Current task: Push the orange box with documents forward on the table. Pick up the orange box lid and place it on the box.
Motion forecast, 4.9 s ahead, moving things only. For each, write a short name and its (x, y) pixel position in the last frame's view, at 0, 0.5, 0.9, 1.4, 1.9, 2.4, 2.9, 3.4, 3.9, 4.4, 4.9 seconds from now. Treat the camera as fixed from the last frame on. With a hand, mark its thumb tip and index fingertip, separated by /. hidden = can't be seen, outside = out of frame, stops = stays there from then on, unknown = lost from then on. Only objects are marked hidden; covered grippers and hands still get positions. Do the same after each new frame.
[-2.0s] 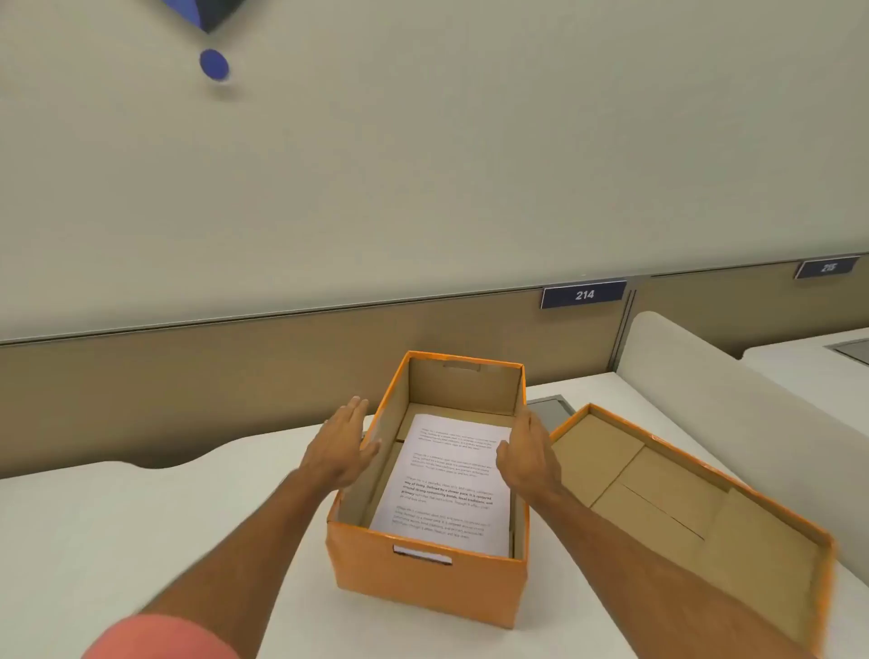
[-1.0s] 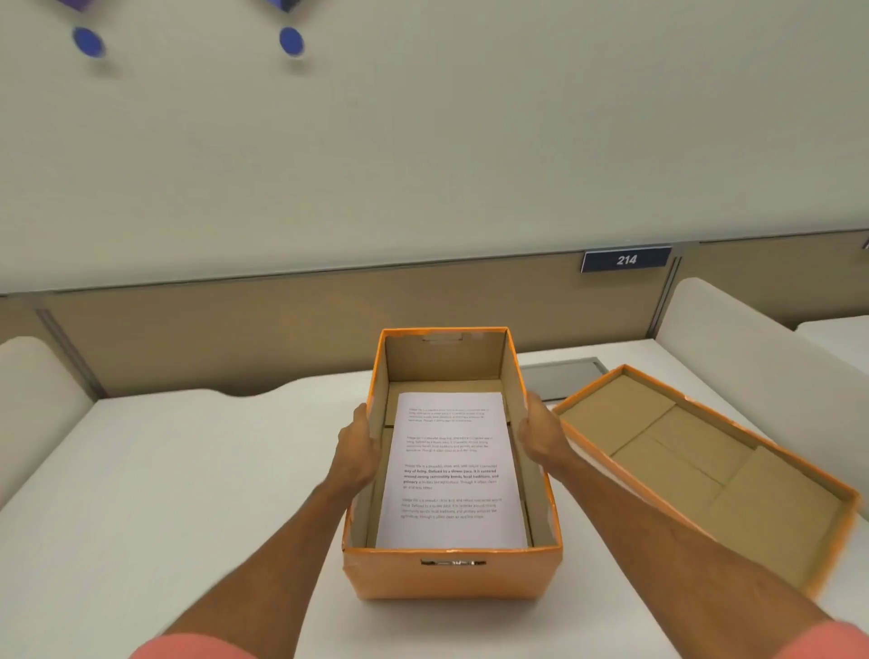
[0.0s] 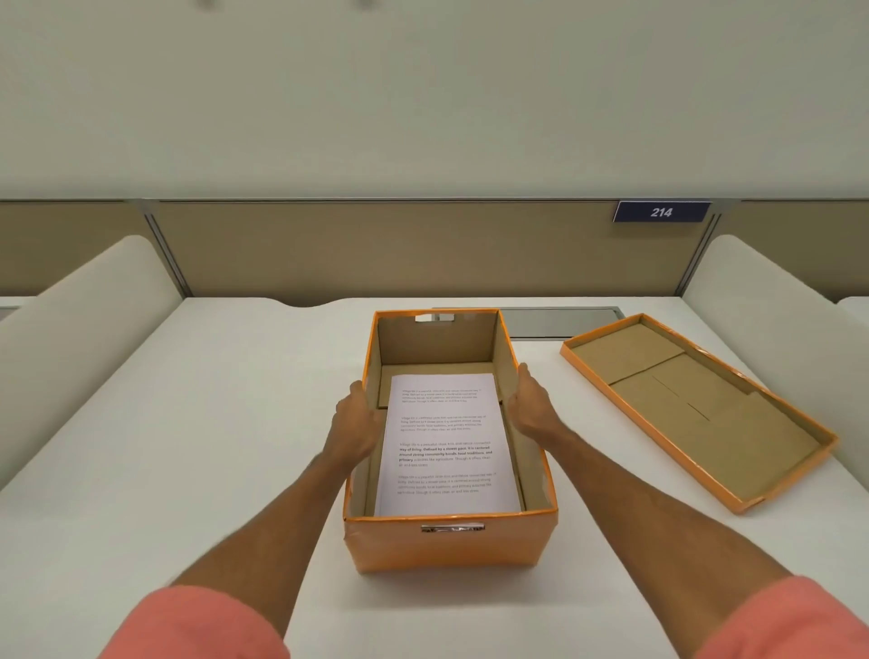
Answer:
orange cardboard box: (447, 442) (444, 440) (446, 418) stops
orange box lid: (695, 405) (695, 405) (695, 405) (695, 405) (695, 405) (692, 408) (643, 363) (533, 323) (498, 259) (457, 233) (438, 307)
left hand: (384, 414)/(365, 391) (394, 418)/(365, 372) (426, 374)/(401, 334) (604, 361)/(577, 327) (659, 398)/(625, 369) (635, 408)/(605, 376) (581, 338)/(567, 303) (482, 277)/(461, 246) (436, 194)/(456, 187) (392, 227)/(384, 246) (355, 292)/(354, 289)
right hand: (515, 400)/(527, 363) (503, 399)/(516, 359) (518, 369)/(538, 338) (635, 362)/(658, 333) (715, 378)/(730, 355) (722, 389)/(734, 375) (684, 359)/(698, 346) (510, 251)/(499, 264) (456, 198)/(439, 192) (499, 120)/(479, 130) (509, 237)/(503, 238)

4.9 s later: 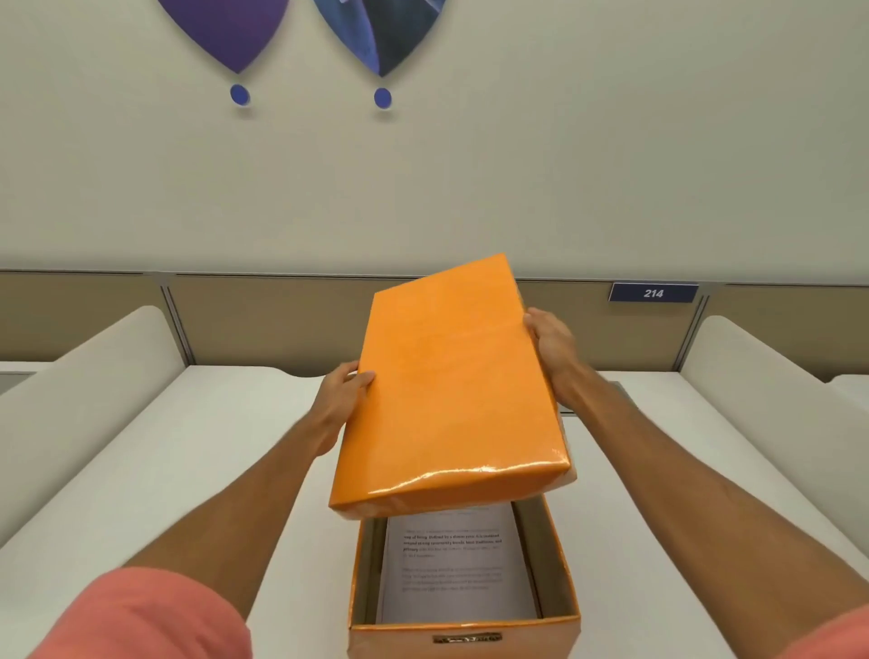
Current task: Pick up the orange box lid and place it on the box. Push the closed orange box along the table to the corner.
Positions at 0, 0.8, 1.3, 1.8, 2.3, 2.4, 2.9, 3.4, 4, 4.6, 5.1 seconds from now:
orange cardboard box: (462, 571) (462, 571) (462, 571) (462, 571) (462, 571) (462, 571) (462, 571) (462, 571) (474, 600) (484, 624) (464, 636)
orange box lid: (451, 389) (453, 468) (454, 480) (457, 497) (457, 502) (455, 501) (456, 506) (456, 503) (454, 495) (456, 499) (446, 493)
left hand: (369, 372)/(367, 367) (382, 437)/(373, 434) (388, 452)/(365, 461) (387, 470)/(368, 479) (396, 472)/(365, 451) (413, 484)/(378, 452) (421, 508)/(381, 467) (424, 449)/(389, 415) (434, 434)/(394, 401) (428, 462)/(398, 426) (417, 461)/(389, 429)
right hand: (518, 322)/(512, 322) (508, 430)/(510, 422) (510, 440)/(522, 444) (517, 456)/(530, 456) (483, 496)/(517, 458) (482, 498)/(518, 458) (478, 511)/(518, 465) (474, 451)/(506, 423) (465, 423)/(495, 394) (482, 449)/(507, 416) (468, 453)/(495, 421)

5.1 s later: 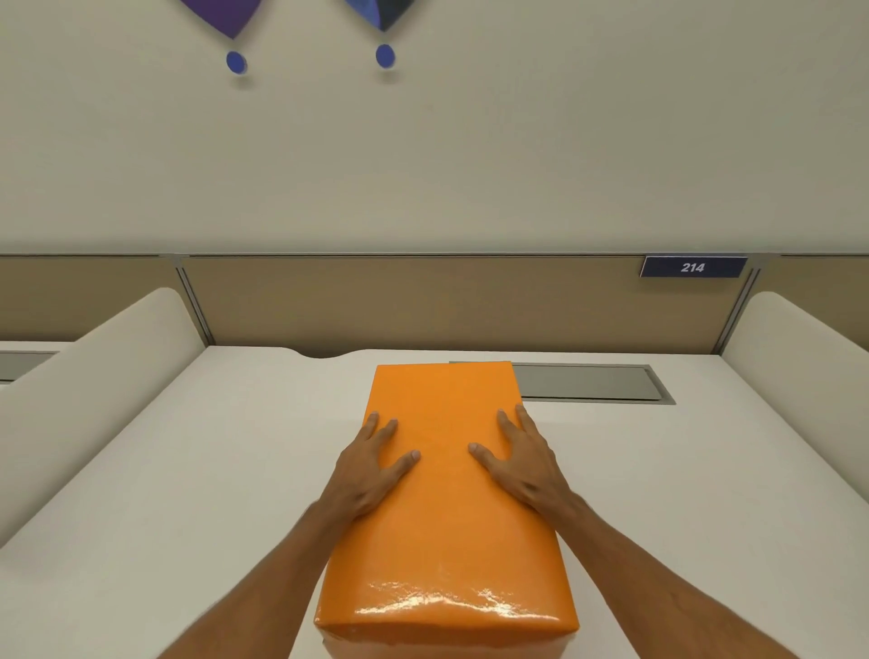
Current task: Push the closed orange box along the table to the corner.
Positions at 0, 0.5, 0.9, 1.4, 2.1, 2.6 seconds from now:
orange cardboard box: (448, 650) (315, 564) (193, 513) (156, 479) (157, 469) (161, 464)
orange box lid: (447, 486) (325, 432) (225, 398) (191, 381) (195, 373) (194, 370)
left hand: (415, 452)/(390, 416) (290, 398)/(275, 371) (196, 369)/(194, 349) (167, 355)/(172, 337) (171, 347)/(172, 328) (171, 341)/(170, 327)
right hand: (471, 445)/(504, 410) (343, 391)/(382, 364) (241, 364)/(288, 345) (207, 351)/(254, 335) (208, 344)/(235, 328) (209, 339)/(237, 325)

